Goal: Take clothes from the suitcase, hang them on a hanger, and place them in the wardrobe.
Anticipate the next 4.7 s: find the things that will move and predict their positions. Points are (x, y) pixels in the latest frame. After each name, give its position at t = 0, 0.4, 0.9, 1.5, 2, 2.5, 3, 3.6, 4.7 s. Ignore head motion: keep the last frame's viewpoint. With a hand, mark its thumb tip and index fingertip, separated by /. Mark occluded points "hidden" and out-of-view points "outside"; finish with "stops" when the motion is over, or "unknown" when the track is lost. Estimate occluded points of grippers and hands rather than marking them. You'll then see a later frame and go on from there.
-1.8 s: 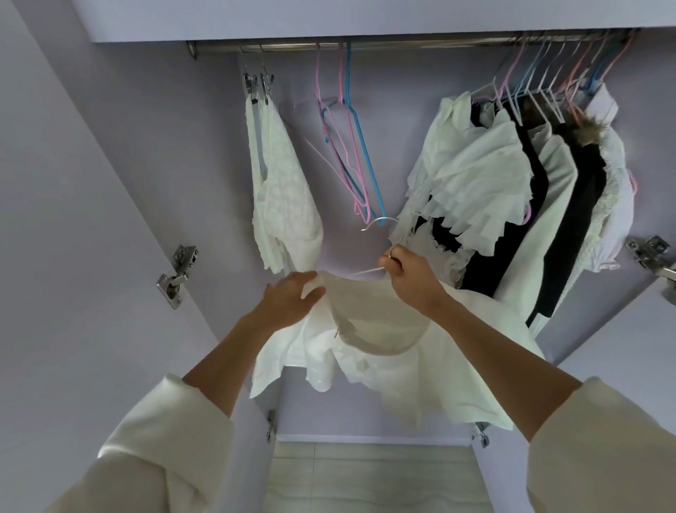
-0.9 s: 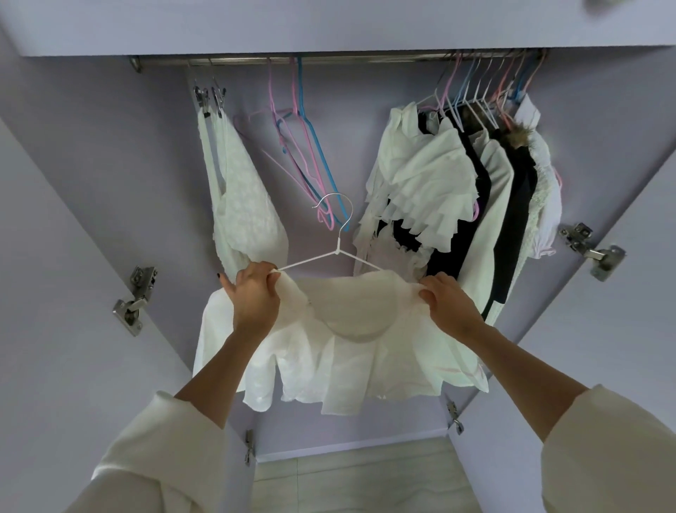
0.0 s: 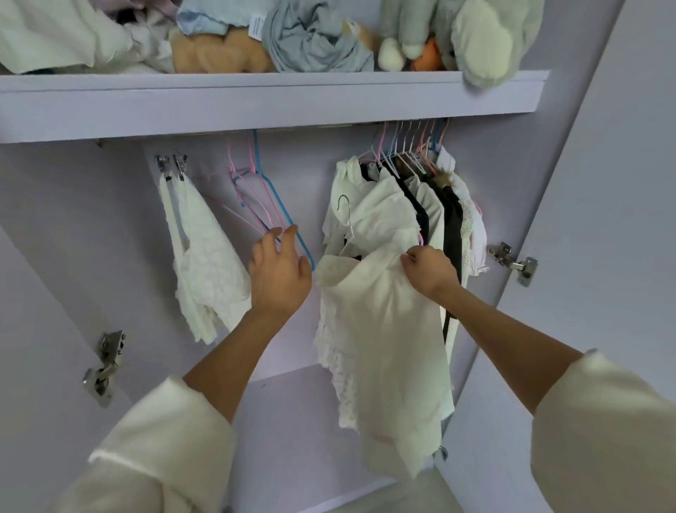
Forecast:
white pleated skirt: (389, 344) (372, 277) (371, 259) (376, 263) (379, 255) stops
white wire hanger: (351, 239) (349, 160) (363, 156) (358, 160) stops
left hand: (302, 256)/(291, 227) (281, 188)/(277, 128) (276, 170)/(267, 112) (283, 195)/(272, 140) (263, 457)/(233, 412) outside outside outside unknown
right hand: (408, 254)/(412, 271) (399, 192)/(400, 200) (396, 191)/(395, 196) (395, 222)/(397, 206) (335, 410)/(323, 387) outside outside outside outside

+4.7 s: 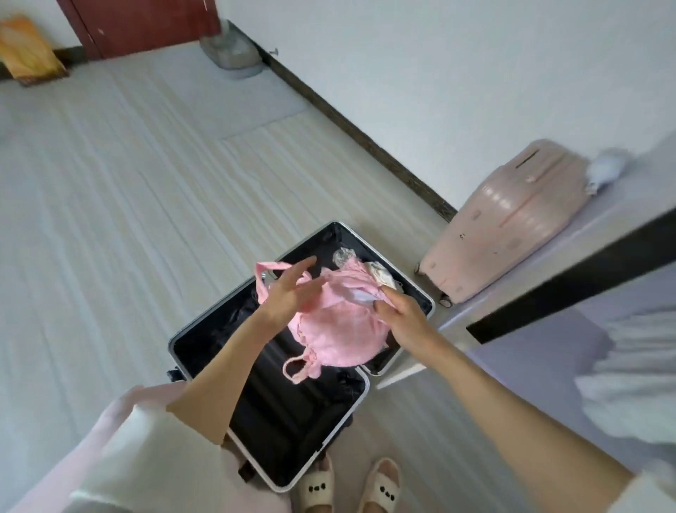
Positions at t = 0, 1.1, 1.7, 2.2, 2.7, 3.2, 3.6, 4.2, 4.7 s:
pink checked strappy top: (338, 323) outside outside outside outside outside outside outside outside
left hand: (324, 277)/(317, 258) outside outside outside outside outside outside outside outside
right hand: (372, 300)/(368, 285) outside outside outside outside outside outside outside outside

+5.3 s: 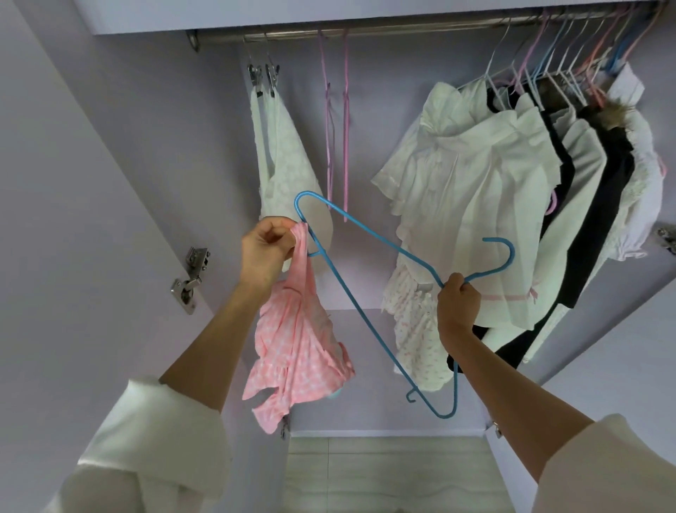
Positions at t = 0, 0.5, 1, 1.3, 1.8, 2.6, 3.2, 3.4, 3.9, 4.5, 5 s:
pink checked strappy top: (298, 344) (324, 326) (314, 342) (307, 339) (316, 336) (300, 307) (309, 300) (320, 354) (415, 404) (400, 390) (447, 354)
blue plastic hanger: (401, 296) (390, 291) (389, 289) (385, 285) (364, 284) (346, 249) (355, 271) (365, 281) (392, 320) (393, 303) (447, 244)
left hand: (290, 240)/(296, 232) (287, 239)/(296, 232) (293, 232)/(303, 225) (282, 225)/(296, 216) (288, 205)/(288, 203) (292, 354)/(298, 351) (286, 314)/(297, 313) (299, 315)/(286, 313) (359, 294)/(359, 287) (363, 282)/(361, 277) (386, 239)/(382, 217)
right hand: (456, 277)/(440, 295) (448, 274)/(430, 285) (442, 268)/(434, 283) (440, 259)/(429, 280) (411, 254)/(401, 278) (397, 232)/(394, 254) (394, 250)/(391, 271) (385, 247)/(388, 273) (388, 289)/(389, 300) (478, 320)/(472, 330) (479, 261)/(471, 265)

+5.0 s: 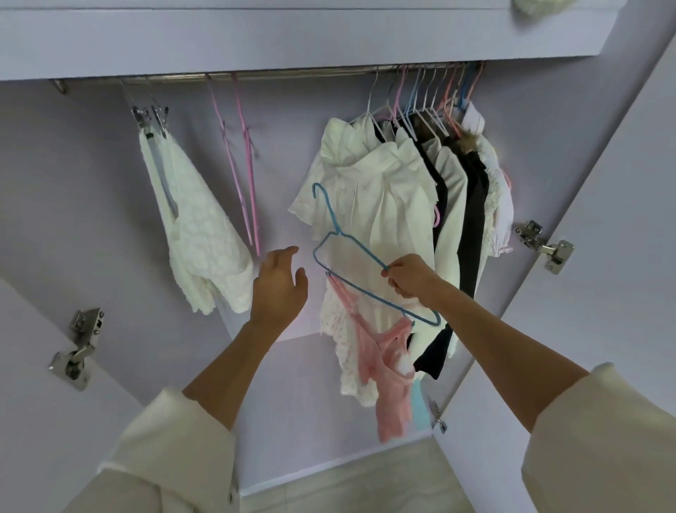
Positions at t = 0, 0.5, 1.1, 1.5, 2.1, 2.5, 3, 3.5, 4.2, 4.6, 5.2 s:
pink checked strappy top: (386, 365) (317, 318) (316, 255) (331, 272) stops
blue plastic hanger: (359, 264) (344, 193) (351, 150) (352, 171) stops
left hand: (300, 269)/(294, 248) (279, 148)/(277, 98) (272, 123)/(266, 39) (282, 124)/(266, 39) (274, 268)/(250, 219) outside outside outside outside outside outside
right hand: (387, 276)/(382, 280) (375, 195)/(366, 198) (371, 157)/(365, 158) (376, 189)/(369, 188) (352, 273)/(347, 260) outside/(290, 498) outside outside outside outside outside

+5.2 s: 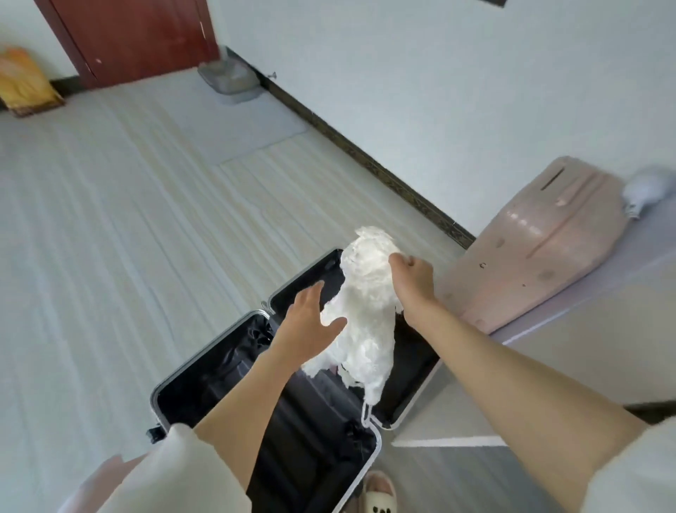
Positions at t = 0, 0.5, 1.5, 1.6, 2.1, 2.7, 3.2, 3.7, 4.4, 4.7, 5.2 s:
white lace dress: (364, 312) (431, 345) outside outside outside outside outside outside outside outside outside
left hand: (346, 318)/(322, 278) (382, 316)/(386, 320) outside outside outside outside outside outside outside outside outside
right hand: (395, 264)/(410, 268) (543, 202)/(556, 214) unknown

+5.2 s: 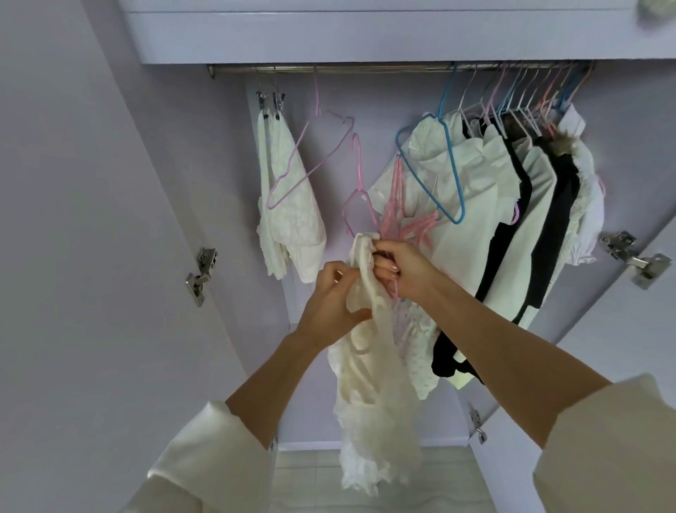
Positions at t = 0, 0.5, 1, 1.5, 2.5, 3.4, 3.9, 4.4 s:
white lace dress: (372, 365) (368, 352) (369, 361) (352, 382) (349, 352) (337, 377) (341, 352) (343, 306)
pink plastic hanger: (364, 201) (398, 205) (386, 244) (460, 247) (418, 298) (397, 300) (387, 228) (386, 187)
left hand: (375, 311)/(365, 271) (344, 307)/(356, 298) (350, 255)/(361, 239) (353, 258)/(356, 264) (327, 217)/(336, 222) (312, 216)/(308, 212) (315, 274)/(316, 266) (333, 321)/(325, 325)
right hand: (369, 246)/(379, 254) (395, 241)/(412, 238) (406, 270)/(402, 288) (434, 275)/(437, 272) (446, 281)/(449, 300) (428, 284)/(438, 303) (427, 223)/(433, 242) (433, 184)/(439, 211)

